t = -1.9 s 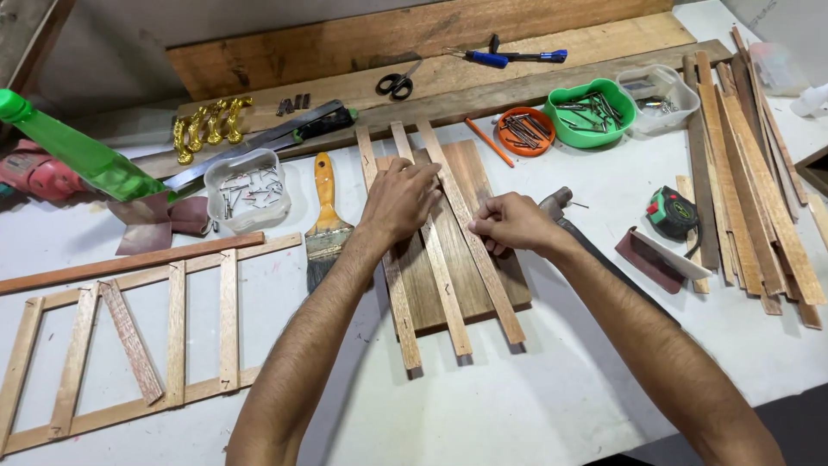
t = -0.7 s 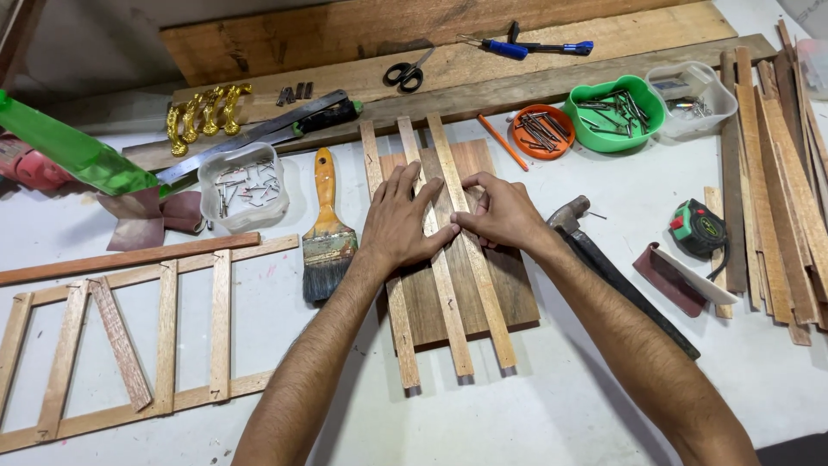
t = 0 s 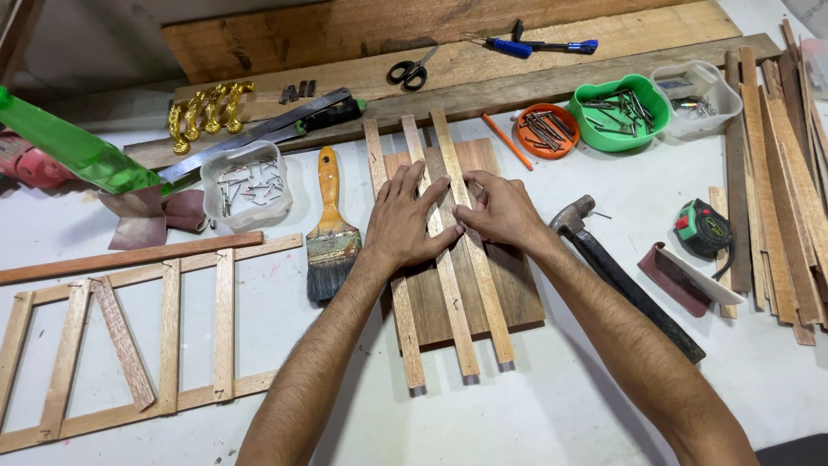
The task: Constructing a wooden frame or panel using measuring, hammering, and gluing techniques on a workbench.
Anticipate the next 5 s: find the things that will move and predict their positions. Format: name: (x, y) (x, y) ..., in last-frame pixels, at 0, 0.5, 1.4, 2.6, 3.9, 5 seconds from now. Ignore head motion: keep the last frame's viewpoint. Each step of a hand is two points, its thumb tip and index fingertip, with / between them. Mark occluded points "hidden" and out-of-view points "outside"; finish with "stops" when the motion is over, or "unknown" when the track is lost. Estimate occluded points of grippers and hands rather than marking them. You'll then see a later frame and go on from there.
green and black tape measure: (702, 228) (702, 228) (702, 228) (683, 229) (502, 174) (497, 188)
left hand: (459, 230)/(447, 178) (459, 233)/(446, 180) (460, 234)/(448, 179) (653, 236)/(652, 209) (443, 200)/(432, 195) (440, 206)/(427, 202)
right hand: (459, 211)/(468, 176) (460, 213)/(467, 177) (459, 213)/(468, 189) (662, 248)/(707, 208) (485, 201)/(479, 172) (482, 214)/(479, 185)

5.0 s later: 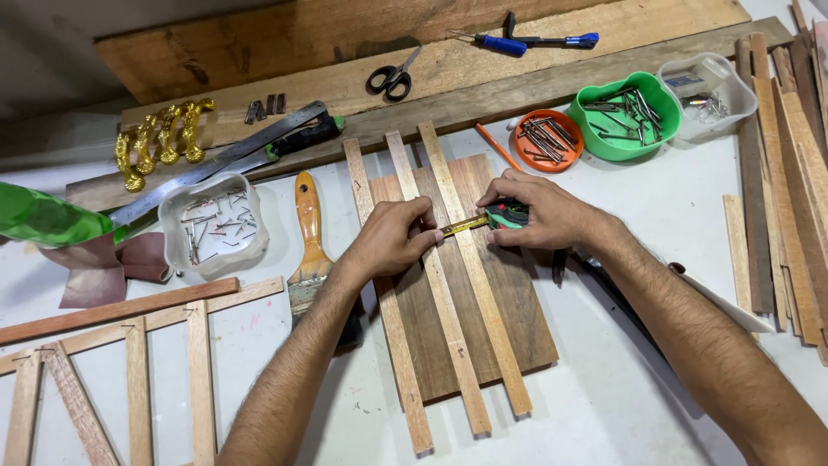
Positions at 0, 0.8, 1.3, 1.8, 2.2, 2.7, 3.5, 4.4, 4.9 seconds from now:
green and black tape measure: (507, 216) (459, 243) (530, 228) (575, 226) (682, 225) (714, 243) (718, 259) stops
left hand: (443, 236)/(428, 230) (398, 260)/(384, 252) (401, 260)/(385, 251) (522, 242)/(505, 224) (625, 246)/(621, 221) (632, 241)/(633, 220) (429, 249)/(423, 220) (457, 269)/(445, 227) (460, 271)/(446, 226)
right hand: (491, 242)/(485, 209) (443, 269)/(449, 234) (515, 259)/(517, 228) (549, 263)/(569, 221) (649, 239)/(694, 222) (682, 249)/(713, 231) (485, 263)/(477, 212) (483, 269)/(455, 225) (484, 275)/(454, 225)

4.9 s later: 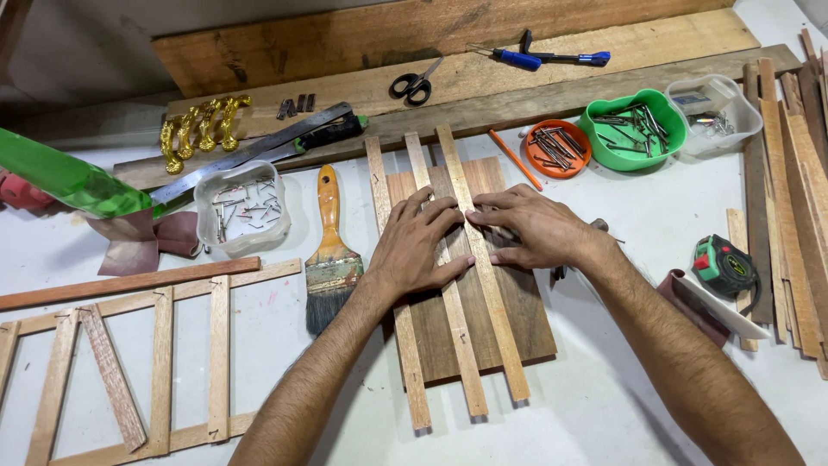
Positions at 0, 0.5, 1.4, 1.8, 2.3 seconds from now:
light wooden strip: (481, 259) (482, 260) (485, 258) (488, 265) (485, 281)
left hand: (471, 261)/(460, 218) (471, 262)/(460, 218) (473, 262)/(465, 214) (477, 262)/(469, 213) (363, 235)/(352, 212)
right hand: (494, 267)/(467, 217) (495, 264)/(468, 218) (489, 259)/(474, 220) (496, 263)/(483, 215) (424, 261)/(416, 221)

